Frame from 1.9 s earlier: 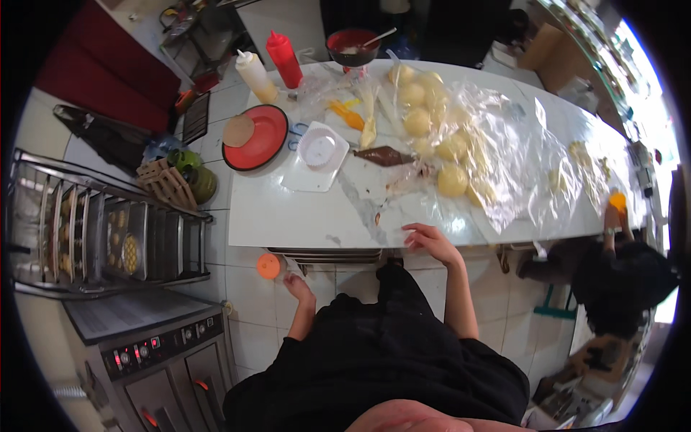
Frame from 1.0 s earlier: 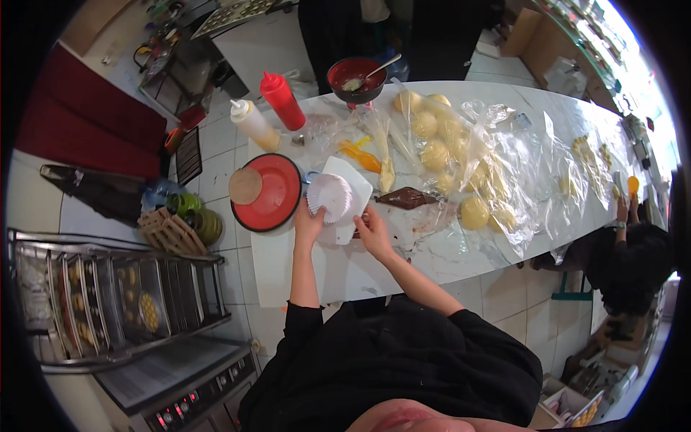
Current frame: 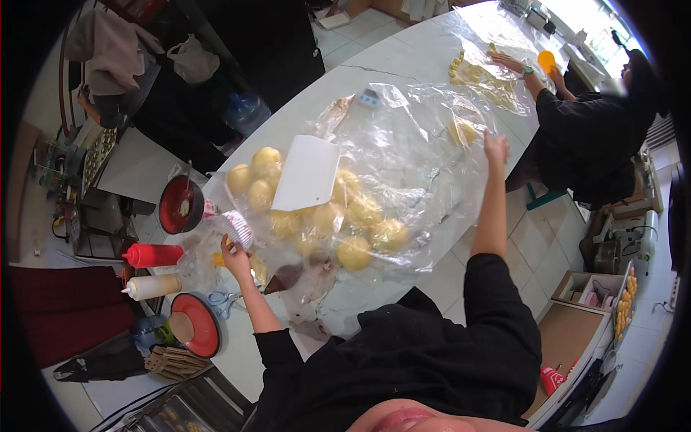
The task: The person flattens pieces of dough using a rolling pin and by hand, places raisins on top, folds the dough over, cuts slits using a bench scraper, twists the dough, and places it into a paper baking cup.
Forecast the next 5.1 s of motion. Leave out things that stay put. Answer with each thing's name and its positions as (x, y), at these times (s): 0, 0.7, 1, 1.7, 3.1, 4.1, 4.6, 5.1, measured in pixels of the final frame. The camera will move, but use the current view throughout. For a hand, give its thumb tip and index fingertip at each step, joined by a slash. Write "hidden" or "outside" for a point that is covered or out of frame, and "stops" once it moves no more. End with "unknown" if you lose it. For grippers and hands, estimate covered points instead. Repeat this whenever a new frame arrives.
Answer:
yellow dough piece: (463, 132) (453, 131) (479, 127) (268, 374) (259, 370) (259, 370) (259, 370) (264, 368)
white rolling pin: hidden hidden hidden hidden (265, 372) (255, 342) (275, 360) (301, 384)
large clear plastic sheet: (383, 178) (362, 178) stops
left hand: (237, 239)/(225, 231) (229, 285)/(215, 277) (228, 325)/(216, 315) (236, 391)/(224, 383) (255, 382)/(231, 376) (233, 344)/(240, 349) (263, 357)/(242, 350) (286, 389)/(283, 385)
right hand: (483, 129)/(500, 132) (452, 139)/(444, 118) (480, 126)/(477, 115) (287, 371)/(262, 368) (299, 354)/(285, 346) (249, 327)/(264, 321) (271, 341)/(259, 323) (274, 347)/(257, 331)

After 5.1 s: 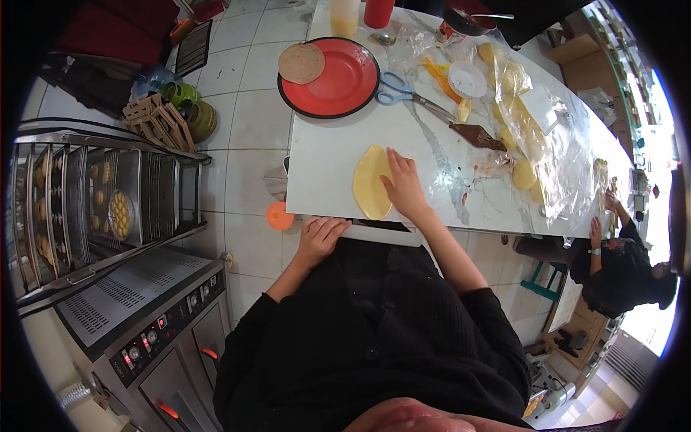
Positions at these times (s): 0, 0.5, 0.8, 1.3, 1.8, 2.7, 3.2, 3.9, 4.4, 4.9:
yellow dough piece: (373, 183) (369, 198) (380, 198) (366, 169) (365, 166) (365, 166) (365, 166) (363, 176) (366, 156) (367, 168)
white rolling pin: (367, 233) (283, 205) (267, 206) (286, 185) (364, 168) (362, 158) (361, 179) (292, 222) (251, 188) (250, 169)
left hand: (336, 227)/(345, 219) (263, 224)/(253, 215) (253, 226)/(241, 218) (270, 210)/(257, 199) (348, 169)/(344, 140) (346, 160)/(344, 146) (345, 156)/(337, 130) (287, 230)/(274, 221) (251, 206)/(239, 199) (268, 188)/(257, 178)
right hand: (385, 174)/(392, 145) (379, 186)/(378, 179) (391, 182)/(385, 164) (363, 220)/(354, 189) (388, 169)/(390, 143) (378, 145)/(390, 149) (376, 160)/(391, 136) (348, 148)/(350, 124) (334, 184)/(351, 150) (546, 204)/(536, 211)

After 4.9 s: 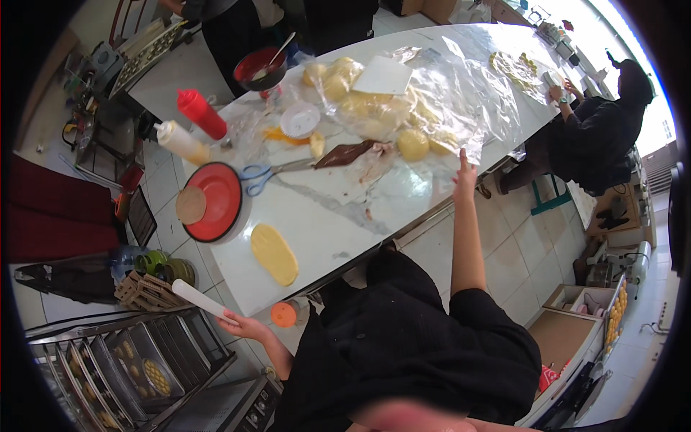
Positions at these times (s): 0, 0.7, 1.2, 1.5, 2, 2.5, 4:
yellow dough piece: hidden hidden hidden hidden hidden (490, 176) (311, 227)
white rolling pin: (205, 302) (232, 272) (232, 271) (235, 265) (228, 283) (222, 299) (291, 209)
large clear plastic sheet: (426, 103) (443, 101) (437, 104) (438, 105) (435, 107) (424, 100) (424, 100)
left hand: (223, 309)/(216, 306) (265, 274)/(253, 274) (265, 273)/(256, 271) (267, 267)/(258, 263) unknown
right hand: (461, 145)/(465, 157) (451, 157)/(446, 145) (455, 150)/(460, 154) (456, 132)/(450, 129) (429, 162)/(425, 131) (495, 184)/(484, 166) (297, 179)/(293, 157)

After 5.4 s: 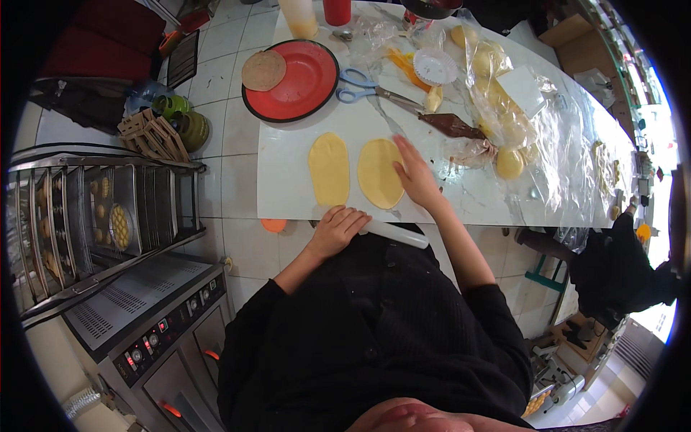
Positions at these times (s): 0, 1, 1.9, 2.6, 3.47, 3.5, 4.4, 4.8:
yellow dough piece: (380, 173) (390, 160) (377, 162) (377, 162) (377, 162) (377, 162) (373, 167) (379, 156)
white rolling pin: (380, 229) (262, 192) (372, 160) (369, 128) (374, 197) (375, 197) (488, 176) (571, 178)
left hand: (356, 223)/(366, 213) (257, 202)/(242, 196) (359, 160)/(352, 131) (364, 121)/(355, 121) (365, 199)/(361, 173) (363, 202)/(362, 177) (350, 140)/(344, 129) (386, 169)/(372, 140)
right hand: (396, 162)/(400, 135) (412, 134)/(389, 99) (393, 155)/(403, 127) (374, 117)/(386, 120) (390, 199)/(397, 173) (391, 205)/(397, 178) (484, 204)/(495, 195) (548, 184)/(556, 181)

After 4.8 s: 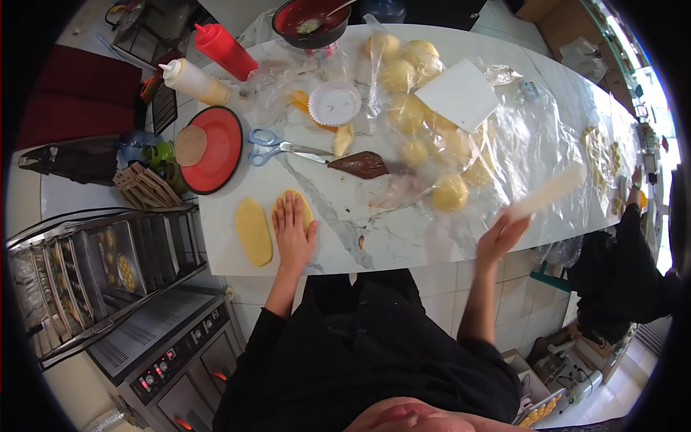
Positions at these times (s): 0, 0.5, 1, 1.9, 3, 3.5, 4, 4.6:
yellow dough piece: (295, 214) (302, 223) (278, 237) stops
white rolling pin: (543, 195) (537, 140) hidden hidden hidden (495, 164) stops
square container of raisins: hidden hidden (207, 245) (278, 199) (207, 297) (212, 252) stops
clear cling film cover: hidden hidden hidden (286, 196) (219, 287) (221, 244) (207, 260) (215, 254)
left hand: (315, 218)/(296, 193) (309, 202)/(295, 178) (219, 298)/(206, 289) (266, 345)/(262, 345) (198, 306)/(195, 290) (203, 276)/(195, 260) (213, 273)/(203, 261) (211, 274)/(202, 267)
right hand: (507, 211)/(522, 203) (541, 151)/(554, 148) (295, 204)/(290, 178) (279, 207)/(283, 210) (227, 298)/(229, 292) (251, 248)/(250, 247) (219, 267)/(220, 269) (205, 247)/(200, 241)

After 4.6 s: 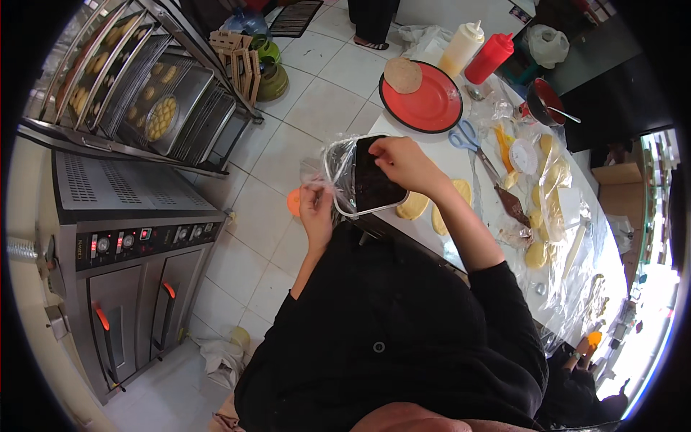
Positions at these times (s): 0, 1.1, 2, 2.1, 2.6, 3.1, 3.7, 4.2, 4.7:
left hand: (328, 188)/(321, 174) (275, 214)/(277, 208) (280, 212)/(282, 205) (281, 212)/(283, 206) (279, 210)/(282, 203) (279, 209)/(281, 202) (277, 212)/(279, 206) (279, 212)/(281, 206) (283, 217)/(284, 209)
right hand: (378, 161)/(373, 151) (426, 196)/(422, 187) (420, 195)/(415, 188) (420, 194)/(415, 187) (429, 168)/(429, 164) (432, 171)/(430, 162) (429, 177)/(428, 172) (412, 158)/(408, 143) (357, 189)/(338, 166)

